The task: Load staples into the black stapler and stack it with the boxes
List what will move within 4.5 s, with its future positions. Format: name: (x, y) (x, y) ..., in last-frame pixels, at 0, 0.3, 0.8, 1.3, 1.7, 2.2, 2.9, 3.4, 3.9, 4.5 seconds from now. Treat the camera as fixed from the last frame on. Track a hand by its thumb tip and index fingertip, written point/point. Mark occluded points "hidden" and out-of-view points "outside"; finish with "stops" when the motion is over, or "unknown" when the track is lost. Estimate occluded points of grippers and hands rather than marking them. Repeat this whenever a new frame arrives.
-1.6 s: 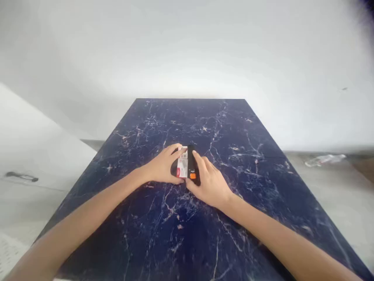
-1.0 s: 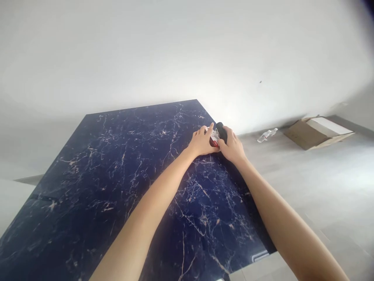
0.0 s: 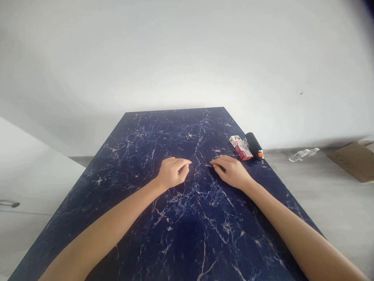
black stapler with orange button: (254, 146) (254, 146) (254, 146) (254, 146) (254, 146) (254, 146) (253, 144) (247, 144) (191, 149) (119, 156)
red and white staple box: (244, 151) (244, 151) (244, 151) (244, 151) (244, 151) (244, 151) (242, 151) (236, 152) (183, 158) (113, 171)
small white picture box: (235, 141) (235, 141) (235, 141) (235, 141) (235, 141) (235, 141) (234, 141) (229, 141) (178, 147) (114, 151)
left hand: (185, 165)/(190, 165) (185, 164)/(191, 163) (187, 164)/(192, 161) (189, 165)/(194, 162) (188, 164)/(193, 162) (190, 167)/(196, 164) (191, 168)/(196, 165) (190, 168)/(196, 165) (155, 171)/(160, 167) (111, 156)/(115, 150)
right hand: (216, 165)/(210, 164) (216, 165)/(210, 164) (216, 165)/(210, 165) (216, 165)/(210, 165) (215, 164)/(210, 165) (249, 147)/(263, 133) (250, 150)/(256, 143) (244, 150)/(248, 144) (191, 158)/(192, 148) (117, 163)/(121, 155)

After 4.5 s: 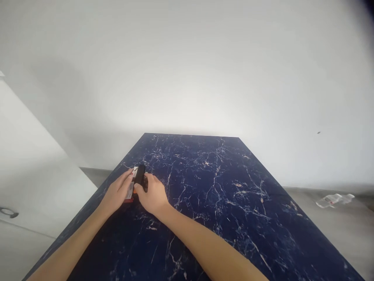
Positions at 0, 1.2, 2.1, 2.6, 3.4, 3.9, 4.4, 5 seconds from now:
black stapler with orange button: (140, 177) (143, 178) (144, 177) (146, 174) (143, 179) (146, 178) (152, 181) (198, 206)
red and white staple box: (130, 192) (124, 185) (113, 174) (140, 194) (140, 195) (140, 196) (147, 201) (187, 231)
small white picture box: (134, 171) (141, 169) (141, 169) (141, 169) (147, 167) (147, 167) (155, 170) (199, 193)
silver strip of staples: hidden hidden hidden hidden hidden (155, 186) (159, 191) (199, 224)
left hand: (132, 176)/(134, 170) (136, 184)/(136, 175) (119, 177)/(117, 164) (145, 195)/(150, 190) (145, 188)/(141, 167) (148, 183)/(142, 161) (154, 189)/(155, 176) (195, 214)/(199, 196)
right hand: (137, 184)/(141, 176) (164, 173)/(158, 177) (173, 176)/(170, 171) (158, 186)/(153, 181) (146, 174)/(150, 166) (152, 162)/(156, 157) (162, 166)/(156, 170) (207, 202)/(200, 194)

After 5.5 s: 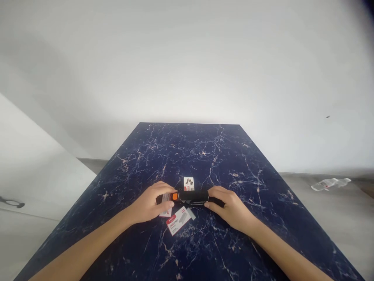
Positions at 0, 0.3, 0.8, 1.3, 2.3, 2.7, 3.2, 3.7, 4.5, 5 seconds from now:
black stapler with orange button: (191, 197) (189, 189) (186, 186) (187, 184) (187, 187) (189, 185) (190, 185) (189, 188) stops
silver strip of staples: (191, 213) (191, 213) (191, 211) (192, 210) (190, 209) (200, 184) (208, 179) (205, 189) (201, 192) (198, 194)
left hand: (173, 201)/(179, 194) (172, 196)/(176, 187) (170, 191)/(174, 183) (171, 192)/(174, 184) (184, 211)/(192, 210) (180, 205)/(183, 187) (177, 194)/(182, 180) (174, 193)/(182, 180) (175, 194)/(182, 180) (181, 206)/(189, 200)
right hand: (207, 202)/(204, 201) (219, 193)/(214, 188) (199, 221)/(188, 210) (197, 216)/(190, 210) (191, 210)/(187, 210) (207, 190)/(201, 190) (216, 181)/(210, 178) (211, 192)/(205, 191) (212, 197)/(205, 195) (210, 204)/(203, 203)

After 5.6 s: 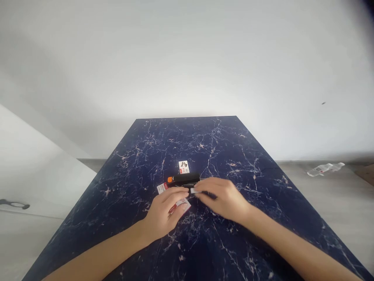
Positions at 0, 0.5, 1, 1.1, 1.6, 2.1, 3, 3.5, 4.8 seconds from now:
black stapler with orange button: (184, 180) (187, 179) (187, 180) (188, 179) (185, 179) (196, 178) stops
red and white staple box: (180, 207) (179, 209) (179, 209) (179, 209) (179, 209) (182, 215) (182, 218) (189, 215) (189, 241)
silver strip of staples: (193, 190) (205, 180) (203, 180) (203, 180) hidden hidden hidden hidden hidden
left hand: (184, 204)/(190, 195) (173, 184)/(176, 168) (174, 186)/(177, 172) (173, 186)/(177, 172) (173, 187)/(177, 174) (190, 207)/(192, 177) (177, 234)/(173, 213) (166, 234)/(194, 226) (183, 259)/(203, 238)
right hand: (200, 193)/(194, 191) (212, 181)/(208, 182) (209, 182)/(204, 182) (209, 181)/(205, 182) (195, 200)/(199, 168) (202, 184)/(208, 160) (194, 188)/(204, 163) stops

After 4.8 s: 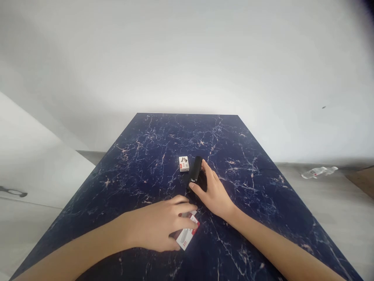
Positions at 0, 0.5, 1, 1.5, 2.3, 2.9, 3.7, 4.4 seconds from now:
black stapler with orange button: (195, 173) (195, 172) (195, 173) (189, 177) stops
red and white staple box: (187, 232) (180, 220) (181, 217) (177, 185) (178, 189) stops
red and white staple box: hidden (177, 230) hidden hidden (178, 200) stops
small white picture box: (184, 163) (184, 163) (184, 163) (179, 163) (179, 164) (179, 168) stops
left hand: (180, 248)/(201, 230) (170, 232)/(192, 214) (175, 230)/(186, 222) (180, 199)/(187, 170) (180, 168)/(184, 159) (178, 204)/(187, 169) (179, 209)/(182, 165) (179, 202)/(188, 173)
right hand: (194, 183)/(203, 159) (194, 183)/(203, 158) (194, 183)/(197, 162) (192, 191)/(190, 167) stops

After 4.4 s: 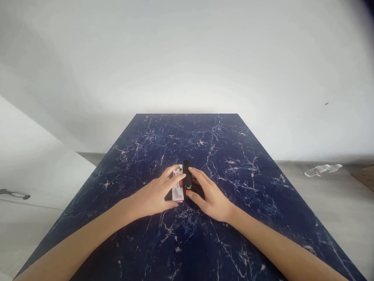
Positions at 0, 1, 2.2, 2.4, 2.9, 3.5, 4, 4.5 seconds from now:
black stapler with orange button: (188, 178) (187, 178) (280, 159) (277, 163) stops
red and white staple box: (178, 190) (178, 188) (264, 167) (265, 170) stops
red and white staple box: (178, 201) (178, 201) (268, 175) (267, 176) (265, 178) stops
small white picture box: (178, 170) (178, 170) (258, 154) (255, 156) stops
left hand: (177, 203)/(186, 174) (176, 207)/(183, 167) (256, 172)/(255, 154) (207, 181)/(217, 175) (191, 184)/(198, 172) (190, 183)/(198, 170) stops
right hand: (191, 192)/(188, 169) (192, 192)/(188, 169) (277, 163)/(301, 148) (238, 179)/(251, 157) (182, 191)/(178, 171) stops

